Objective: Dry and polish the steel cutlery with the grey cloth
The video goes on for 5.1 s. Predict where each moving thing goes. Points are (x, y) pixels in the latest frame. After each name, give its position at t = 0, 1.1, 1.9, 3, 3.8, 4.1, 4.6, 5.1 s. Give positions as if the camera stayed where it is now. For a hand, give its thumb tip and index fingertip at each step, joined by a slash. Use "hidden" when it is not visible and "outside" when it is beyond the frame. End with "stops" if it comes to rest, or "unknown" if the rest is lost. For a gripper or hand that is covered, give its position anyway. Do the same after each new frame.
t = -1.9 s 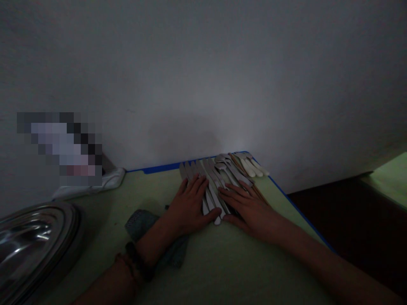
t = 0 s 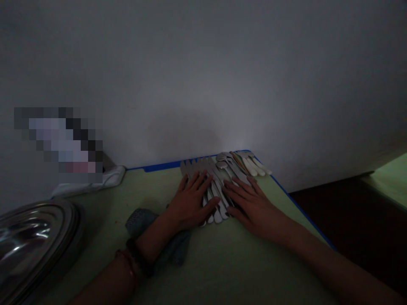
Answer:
grey cloth: (155, 236) (155, 236) (155, 236) (155, 236) (155, 236) (155, 236) (155, 236) (142, 257)
small steel bowl: (17, 247) (17, 247) (17, 247) (17, 247) (17, 247) (17, 247) (17, 247) (48, 259)
left hand: (218, 200)/(213, 176) (223, 225)/(220, 186) (228, 221)/(222, 186) unknown
right hand: (229, 210)/(221, 189) (240, 217)/(228, 193) (233, 217)/(224, 190) (237, 222)/(228, 193) (238, 217)/(228, 192) (234, 215)/(225, 190) (162, 259)/(160, 237) (121, 304)/(134, 238)

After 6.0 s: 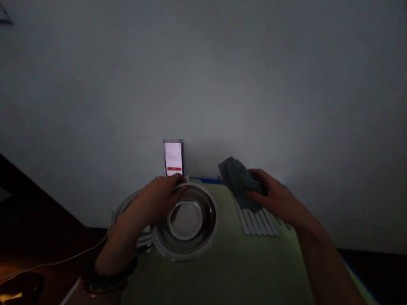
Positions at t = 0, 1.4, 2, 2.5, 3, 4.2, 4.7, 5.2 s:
grey cloth: (240, 182) (268, 163) (237, 189) (239, 192) (235, 186) (236, 183) (247, 168) (224, 179)
small steel bowl: (185, 221) (222, 201) (227, 209) (232, 212) (224, 210) (222, 201) (224, 182) (214, 174)
left hand: (187, 187)/(186, 186) (214, 185)/(210, 188) (218, 182)/(213, 190) (224, 182)/(217, 191) (221, 192)/(219, 182) (226, 190)/(229, 178) (226, 167)/(224, 162) (210, 165)/(202, 152)
right hand: (247, 190)/(243, 177) (268, 162)/(266, 146) (237, 187)/(231, 168) (234, 183)/(239, 182) (237, 187)/(230, 181) (239, 181)/(239, 172) (237, 167)/(248, 161) (225, 168)/(229, 161)

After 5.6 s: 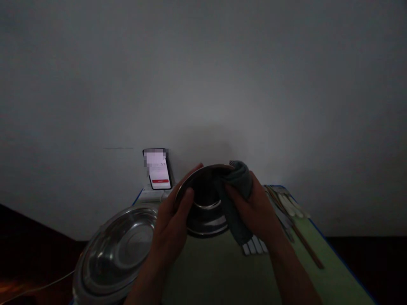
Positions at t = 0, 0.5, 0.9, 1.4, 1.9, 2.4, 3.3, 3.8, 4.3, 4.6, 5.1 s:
grey cloth: (235, 195) (229, 192) (231, 198) (223, 190) (225, 197) (224, 193) (224, 193) (224, 194) (224, 191) (225, 195) (225, 187)
small steel bowl: (207, 201) (211, 199) (203, 199) (209, 217) (204, 214) (204, 203) (208, 219) (203, 213) (200, 200) (205, 214) (205, 197)
left hand: (194, 186)/(197, 169) (183, 196)/(192, 178) (175, 188)/(187, 178) (205, 200)/(205, 181) (200, 198)/(203, 177) (194, 193)/(198, 173) (203, 196)/(210, 186) (197, 193)/(203, 181) (191, 184)/(191, 173) (200, 191)/(206, 179) (195, 183)/(197, 171)
right hand: (229, 185)/(231, 176) (225, 183)/(229, 171) (227, 187)/(226, 174) (223, 195)/(235, 182) (219, 191)/(226, 187) (219, 187)/(228, 184) (220, 195)/(233, 184) (218, 190)/(228, 186) (219, 186)/(227, 181) (219, 190)/(227, 185) (221, 184)/(230, 184)

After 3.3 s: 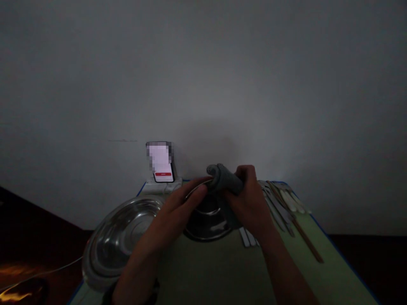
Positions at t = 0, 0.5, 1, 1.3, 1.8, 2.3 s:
small steel bowl: (208, 210) (204, 204) (201, 192) (205, 205) (206, 189) (213, 204)
left hand: (204, 188)/(211, 179) (198, 184)/(204, 173) (192, 176)/(192, 166) (201, 183)/(207, 172) (196, 175)/(198, 164) (211, 188)/(214, 175)
right hand: (221, 188)/(234, 178) (219, 183)/(228, 180) (220, 180)/(228, 175) (220, 183)/(228, 179) (222, 178)/(230, 177) (223, 179)/(232, 178)

